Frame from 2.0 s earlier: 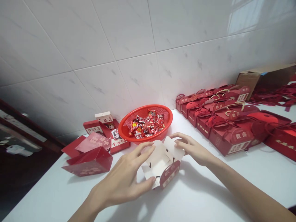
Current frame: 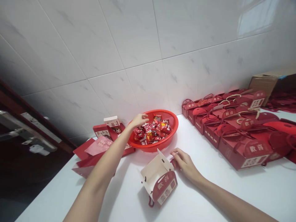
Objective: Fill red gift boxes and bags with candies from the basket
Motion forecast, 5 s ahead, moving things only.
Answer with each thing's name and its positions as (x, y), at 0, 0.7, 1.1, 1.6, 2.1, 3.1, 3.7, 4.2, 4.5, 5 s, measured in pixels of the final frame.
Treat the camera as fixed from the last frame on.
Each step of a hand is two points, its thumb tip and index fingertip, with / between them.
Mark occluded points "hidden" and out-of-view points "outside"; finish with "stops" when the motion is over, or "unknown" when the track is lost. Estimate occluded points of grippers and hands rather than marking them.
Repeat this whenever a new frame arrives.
bunch of red candy packets: hidden hidden hidden hidden hidden hidden hidden hidden (165, 133) (179, 148)
left hand: (148, 121)/(149, 118) (140, 133)/(143, 129) (140, 139)/(143, 133) (146, 126)/(143, 126) (139, 139)/(144, 136) (145, 127)/(144, 129) (149, 124)/(146, 128) (152, 123)/(148, 129) (166, 129)/(165, 133) (158, 120)/(160, 119)
right hand: (171, 151)/(171, 158) (170, 152)/(171, 157) (170, 154)/(170, 158) (170, 156)/(170, 158) (171, 156)/(170, 158) (170, 156)/(170, 159) (170, 156)/(170, 159) (170, 156)/(170, 159) (177, 145)/(176, 143) (177, 145)/(174, 147)

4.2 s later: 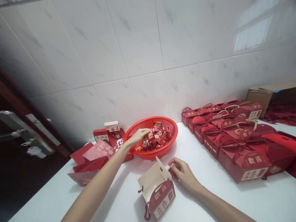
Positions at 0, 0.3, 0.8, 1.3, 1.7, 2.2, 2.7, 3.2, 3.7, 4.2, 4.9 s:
bunch of red candy packets: hidden (164, 140) (178, 156) (179, 157) (180, 158) (180, 158) (180, 157) (181, 156) (181, 157) (181, 157) (182, 153)
left hand: (153, 130)/(148, 136) (166, 136)/(165, 140) (159, 126)/(160, 126) (146, 139)/(149, 134) (159, 136)/(162, 128) (157, 144)/(159, 137) (159, 141)/(158, 137) (156, 128)/(156, 131) (150, 138)/(154, 132) unknown
right hand: (169, 164)/(169, 168) (176, 153)/(176, 151) (176, 152)/(174, 155) (177, 153)/(177, 154) (176, 153)/(176, 153) (176, 155)/(177, 153) (177, 154)/(177, 152) (178, 153)/(178, 151) (177, 153)/(177, 152) (177, 154)/(178, 152) (182, 148)/(178, 147)

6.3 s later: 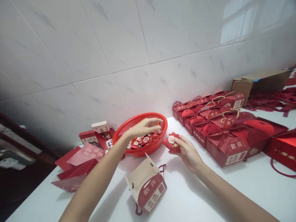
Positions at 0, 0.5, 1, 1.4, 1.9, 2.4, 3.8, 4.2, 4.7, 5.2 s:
left hand: (164, 133)/(167, 126) (139, 144)/(146, 137) unknown
right hand: (172, 138)/(170, 137) (170, 142)/(171, 142) (169, 144)/(169, 142) stops

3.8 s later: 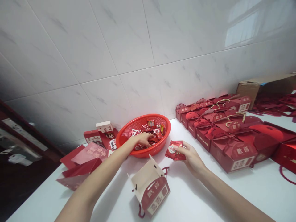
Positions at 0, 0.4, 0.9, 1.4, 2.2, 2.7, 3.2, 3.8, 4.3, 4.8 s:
left hand: (149, 147)/(154, 138) (149, 147)/(154, 139) (146, 140)/(153, 136) (146, 136)/(152, 132) (149, 146)/(156, 140) (152, 134)/(154, 126) (151, 134)/(154, 126) (152, 135)/(155, 128) (155, 135)/(153, 130) (157, 136)/(154, 131)

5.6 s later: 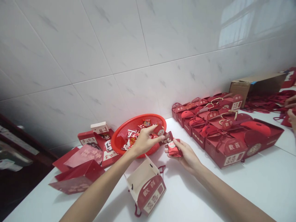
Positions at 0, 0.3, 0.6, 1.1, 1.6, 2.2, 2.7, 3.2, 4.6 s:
bunch of red candy packets: (173, 147) (175, 146) (173, 146) (174, 147) (172, 145) (171, 145) (167, 147) (138, 162) (140, 183)
red candy packet with round emblem: (160, 132) (161, 139) (155, 132) hidden hidden hidden hidden hidden hidden
small dark wrapped candy: hidden hidden hidden hidden hidden (147, 132) (134, 155) hidden hidden
left hand: (166, 136)/(163, 133) (168, 144)/(169, 138) (160, 134)/(158, 136) (141, 144)/(145, 141) (146, 143)/(151, 136) (148, 137)/(142, 134) (143, 161)/(137, 155) (136, 184)/(140, 168) (137, 200)/(137, 158)
right hand: (171, 138)/(171, 142) (174, 134)/(171, 140) (171, 140)/(169, 141) (172, 139)/(171, 142) (167, 150)/(169, 140) (166, 153)/(168, 142) (162, 155)/(163, 142) (136, 164)/(129, 148) (144, 181)/(137, 185)

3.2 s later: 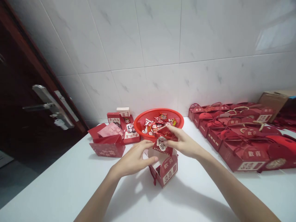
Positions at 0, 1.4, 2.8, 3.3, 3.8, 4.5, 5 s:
bunch of red candy packets: (164, 141) (163, 156) hidden hidden hidden hidden hidden
left hand: (158, 157)/(160, 148) (158, 169)/(158, 140) (163, 151)/(157, 137) (163, 156)/(165, 151) (161, 154)/(162, 146) (158, 153)/(158, 148) (143, 140)/(147, 137)
right hand: (163, 141)/(158, 129) (167, 156)/(161, 157) (171, 162)/(168, 154) (175, 150)/(174, 145) (174, 154)/(178, 158) (185, 145)/(184, 144) (189, 142)/(186, 140)

